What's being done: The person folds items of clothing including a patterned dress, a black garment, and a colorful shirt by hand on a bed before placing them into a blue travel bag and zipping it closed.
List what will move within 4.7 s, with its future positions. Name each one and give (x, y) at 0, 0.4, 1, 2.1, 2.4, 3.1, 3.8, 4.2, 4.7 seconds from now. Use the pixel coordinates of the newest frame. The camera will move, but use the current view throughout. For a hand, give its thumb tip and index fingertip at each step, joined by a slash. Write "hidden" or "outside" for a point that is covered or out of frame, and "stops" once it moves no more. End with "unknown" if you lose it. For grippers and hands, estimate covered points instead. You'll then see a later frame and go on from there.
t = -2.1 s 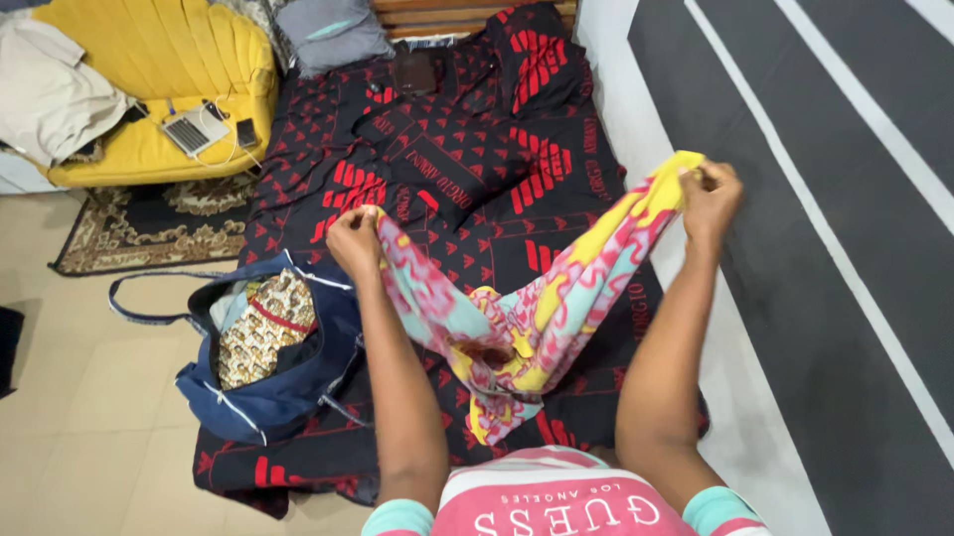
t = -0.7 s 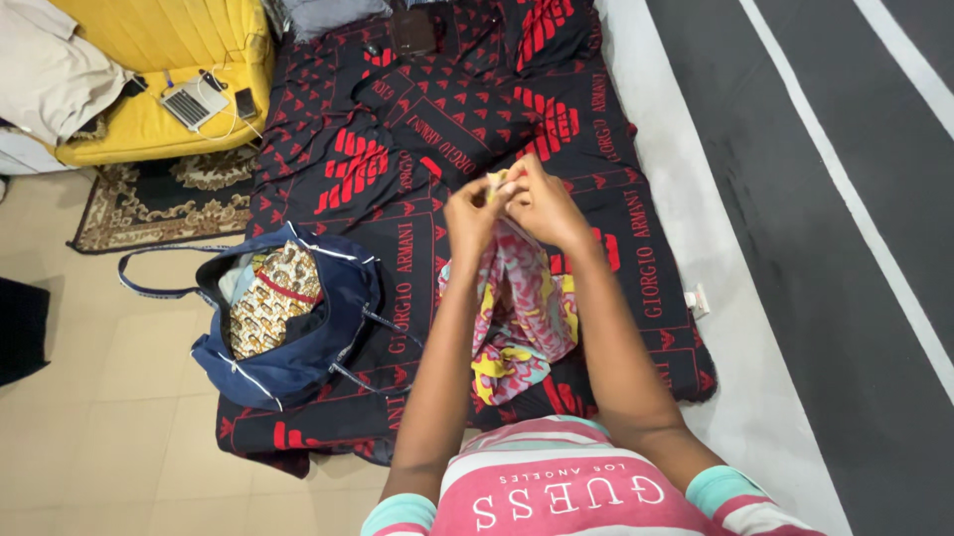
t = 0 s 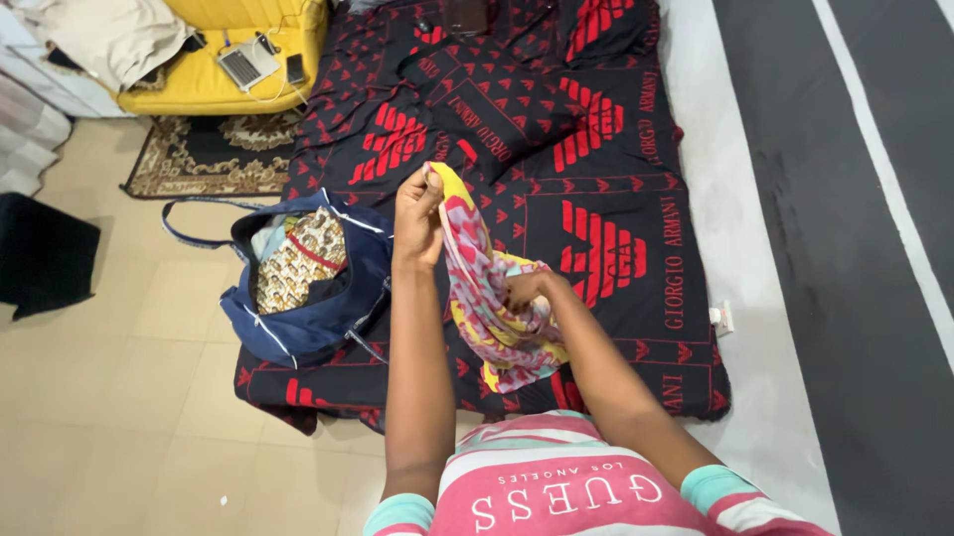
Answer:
pink, yellow and light blue patterned garment: (489, 295) (494, 234) (474, 280) (478, 250) (501, 234) (495, 242) (553, 285) (534, 266) (539, 204)
left hand: (434, 172)/(444, 180) (366, 163)/(371, 160) (400, 161)/(409, 160) (291, 166)/(283, 153) (281, 166)/(282, 162) (183, 204)/(192, 191) (533, 162)/(538, 163) (532, 175)/(539, 154) (429, 121)/(432, 87)
right hand: (508, 316)/(505, 315) (580, 195)/(587, 195) (493, 301)/(497, 284) (662, 192)/(667, 184) (755, 148)/(759, 144) (861, 170)/(851, 155) (549, 153)/(569, 142) (567, 229)/(568, 137) (676, 97)/(658, 74)

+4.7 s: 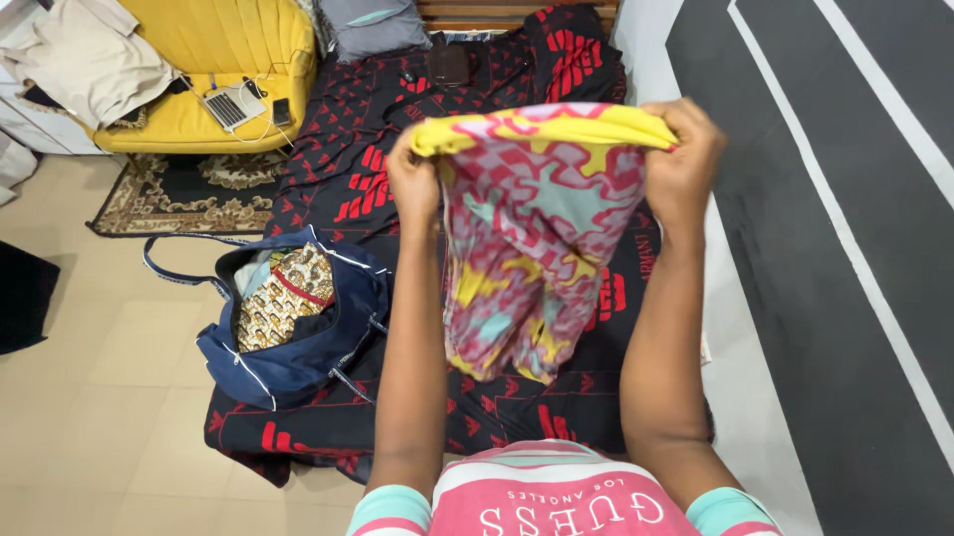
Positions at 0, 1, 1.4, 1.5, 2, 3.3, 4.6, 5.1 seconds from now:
pink, yellow and light blue patterned garment: (534, 231) (531, 199) (604, 99) (573, 176) (510, 314) (527, 294) (538, 291) (540, 250)
right hand: (656, 135)/(640, 115) (651, 18)/(661, 7) (771, 100)/(768, 80) (708, 224)/(693, 209) (549, 419)/(531, 412) (544, 304)/(563, 310) (552, 287)/(554, 292) (588, 250)/(585, 244)

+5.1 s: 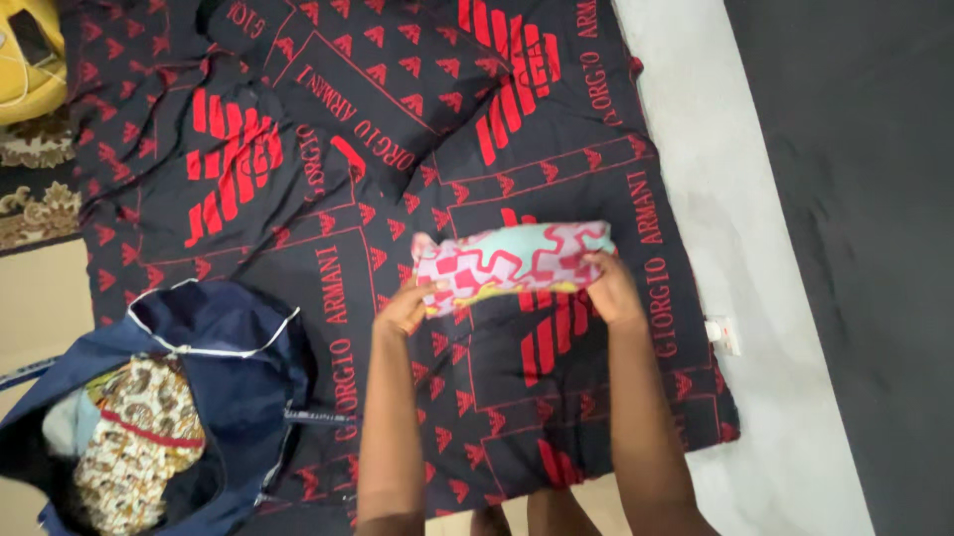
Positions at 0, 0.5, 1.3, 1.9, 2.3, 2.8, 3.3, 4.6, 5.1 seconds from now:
pink, yellow and light blue patterned garment: (511, 265) (510, 340) (515, 334) (503, 315) (492, 297) (491, 304) (478, 348) (114, 450) (123, 424)
left hand: (442, 283)/(446, 266) (472, 394)/(467, 387) (459, 364)/(461, 369) (471, 317)/(448, 301) (446, 292)/(437, 281) (446, 287)/(421, 290) (434, 359)/(435, 362) (68, 497)/(81, 484) (109, 475)/(89, 480)
right hand: (587, 257)/(581, 241) (562, 364)/(557, 366) (590, 353)/(586, 354) (539, 306)/(560, 294) (538, 268)/(542, 261) (533, 267)/(551, 261) (515, 334)/(527, 331) (101, 420)/(112, 411) (115, 377)/(105, 346)

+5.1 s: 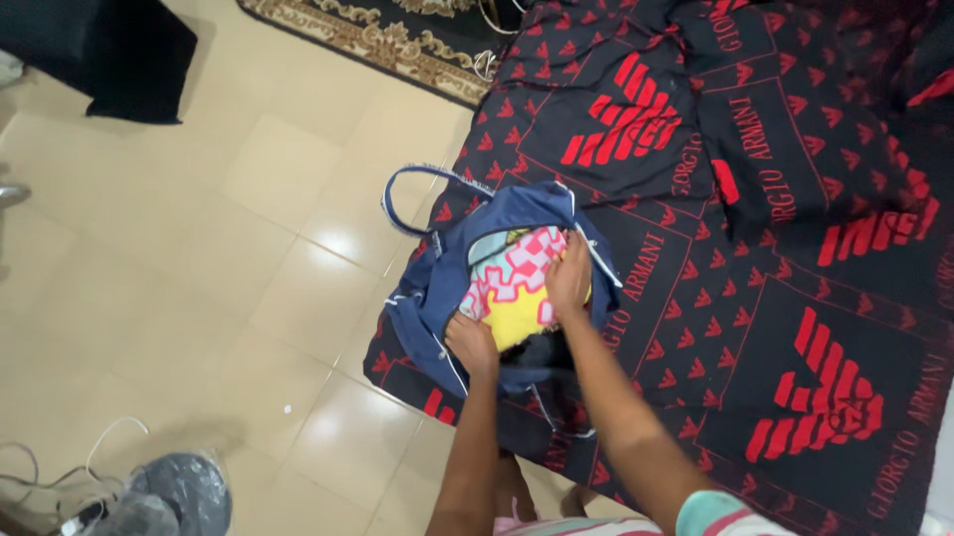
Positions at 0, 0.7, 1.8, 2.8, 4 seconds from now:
pink, yellow and light blue patterned garment: (516, 289) (530, 231) (530, 270) (520, 351) (520, 351)
blue travel bag: (504, 292) (504, 292) (504, 292) (508, 299) (498, 334)
left hand: (476, 316)/(459, 309) (526, 286)/(510, 255) (518, 277)/(502, 251) (562, 389)/(556, 365) (527, 433)/(527, 420)
right hand: (555, 257)/(570, 230) (523, 263)/(551, 229) (568, 249)/(561, 254) (578, 323)/(577, 341) (562, 360)/(573, 325)

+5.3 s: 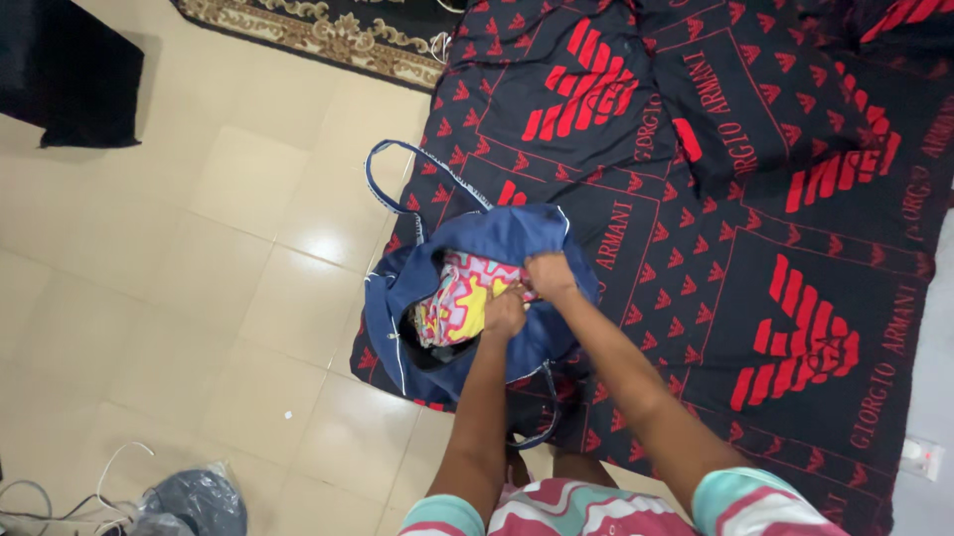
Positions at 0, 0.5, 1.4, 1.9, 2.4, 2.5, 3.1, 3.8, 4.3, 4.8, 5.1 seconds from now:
left hand: (527, 303)/(528, 285) (519, 309)/(521, 294) (520, 309)/(518, 308) (524, 309)/(523, 297) (568, 299)/(570, 276) (563, 290)/(566, 276) (563, 280)/(562, 273) (574, 271)/(573, 272) (560, 279)/(556, 280) (534, 288)/(536, 288) (421, 331)/(400, 335)
right hand: (530, 277)/(533, 267) (520, 290)/(526, 281) (566, 277)/(567, 278) (555, 282)/(556, 284) (572, 281)/(573, 281) (569, 283)/(571, 282) (570, 278)/(572, 279) (574, 263)/(573, 277) (583, 268)/(582, 285) (575, 273)/(577, 282) (520, 278)/(528, 266)

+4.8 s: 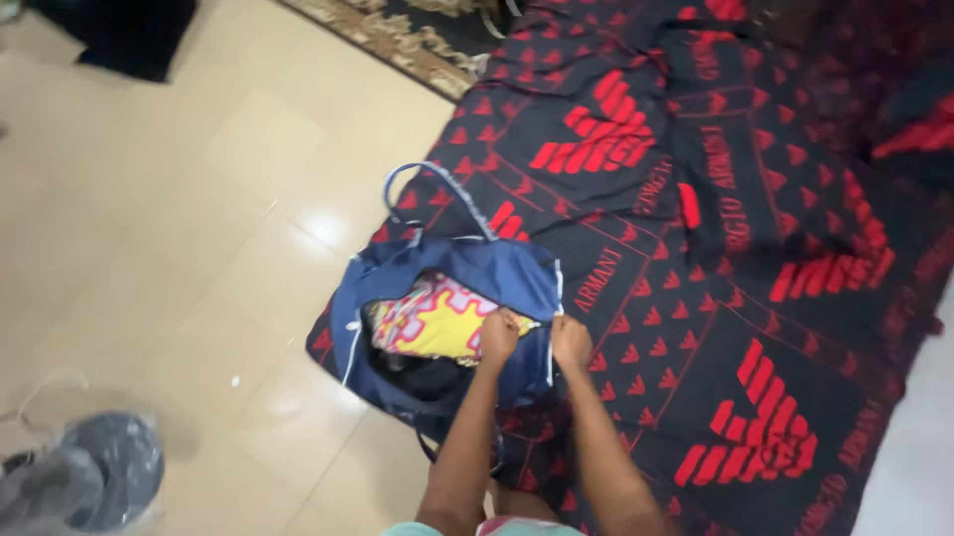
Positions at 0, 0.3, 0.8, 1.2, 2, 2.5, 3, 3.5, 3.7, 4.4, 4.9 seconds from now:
pink, yellow and light blue patterned garment: (441, 323) (441, 323) (458, 298) (468, 297) (482, 303) stops
blue travel bag: (444, 328) (439, 319) (432, 312) (436, 314) stops
left hand: (513, 316)/(515, 317) (392, 327)/(370, 324) (388, 327)/(399, 339) (402, 310)/(400, 315) (394, 330)/(397, 325) (374, 319)/(363, 318) (369, 319)/(368, 317) (357, 324)/(358, 322) (350, 323)/(351, 325) (350, 325)/(349, 326) (392, 320)/(398, 306)
right hand: (556, 314)/(557, 323) (502, 303)/(513, 293) (405, 341)/(384, 304) (404, 322)/(390, 302) (367, 304)/(377, 299) (372, 309)/(381, 326) (365, 302)/(381, 306) (365, 313)/(374, 320) (358, 316)/(367, 317) (410, 322)/(418, 322) (406, 318)/(412, 321)

